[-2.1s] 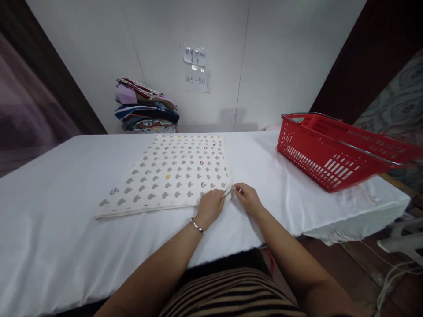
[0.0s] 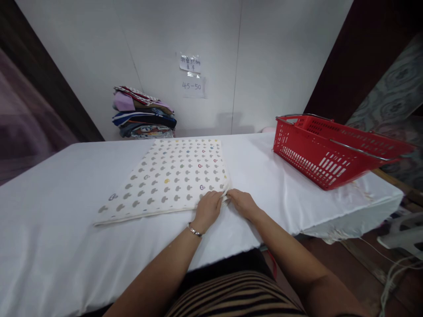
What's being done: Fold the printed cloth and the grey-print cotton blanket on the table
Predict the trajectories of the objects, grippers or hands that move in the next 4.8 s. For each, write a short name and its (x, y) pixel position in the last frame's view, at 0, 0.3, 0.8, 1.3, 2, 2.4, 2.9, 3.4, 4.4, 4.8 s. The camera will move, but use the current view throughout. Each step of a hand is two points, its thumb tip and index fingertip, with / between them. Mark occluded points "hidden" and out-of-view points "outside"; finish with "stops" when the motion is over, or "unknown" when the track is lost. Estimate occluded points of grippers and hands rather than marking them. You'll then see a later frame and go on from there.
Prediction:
right hand: (230, 197)/(227, 198) (227, 195)/(229, 194) (228, 193)/(230, 189) (227, 194)/(230, 189) (229, 194)/(233, 188) (234, 191)/(233, 189) (230, 200)/(223, 199) (228, 201)/(222, 201) (231, 196)/(226, 196) (231, 188)/(231, 184)

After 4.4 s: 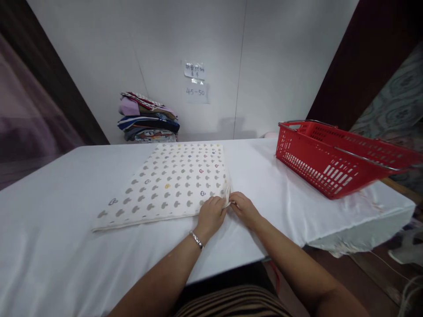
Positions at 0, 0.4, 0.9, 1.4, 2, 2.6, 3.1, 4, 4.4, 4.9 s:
left hand: (226, 208)/(226, 205) (224, 209)/(227, 208) (223, 215)/(227, 215) stops
right hand: (232, 204)/(227, 204) (232, 195)/(232, 191) (229, 182)/(228, 178) (223, 175)/(225, 175) (226, 175)/(228, 176) (225, 174)/(225, 171) (221, 171)/(224, 168) (222, 171)/(224, 173) (222, 174)/(225, 174) (224, 177)/(225, 172)

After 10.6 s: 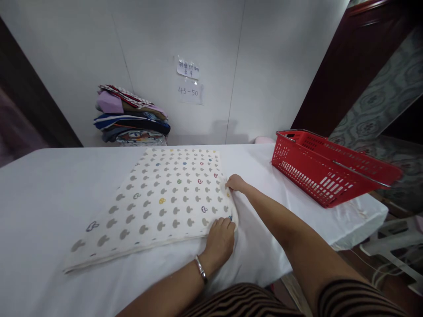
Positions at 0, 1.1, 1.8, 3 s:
cream mushroom-print cotton blanket: (172, 187) (173, 186) (171, 186) (178, 196)
left hand: (229, 233)/(233, 233) (228, 233)/(233, 233) (229, 233)/(232, 234) (237, 227)/(227, 221)

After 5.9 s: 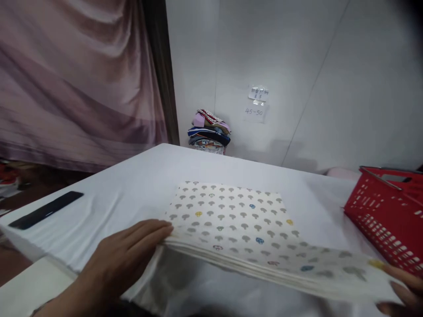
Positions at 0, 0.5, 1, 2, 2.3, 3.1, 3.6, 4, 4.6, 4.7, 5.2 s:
cream mushroom-print cotton blanket: (230, 224) (235, 134) (231, 177) (230, 188) (230, 188) (229, 190) stops
left hand: (151, 240)/(172, 229) (201, 83)/(203, 80) (194, 190)/(199, 193) (218, 229)/(222, 227) (231, 229)/(233, 231) (231, 225)/(231, 229) (231, 230)/(232, 230) (232, 225)/(230, 229) (232, 224)/(232, 226) (232, 227)/(232, 231) (234, 228)/(234, 234)

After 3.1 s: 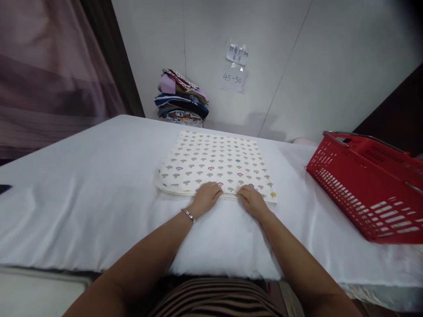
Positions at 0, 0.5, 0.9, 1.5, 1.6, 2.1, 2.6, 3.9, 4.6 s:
cream mushroom-print cotton blanket: (217, 160) (214, 160) (214, 161) (214, 161) (215, 161) (215, 162) (215, 162) (210, 162) (208, 162)
right hand: (239, 194)/(235, 196) (237, 199)/(234, 197) (237, 196)/(233, 195) (237, 193)/(234, 193) (237, 193)/(234, 193) (236, 193)/(232, 194) (235, 198)/(232, 195) (236, 197)/(233, 195) (273, 195)/(277, 202)

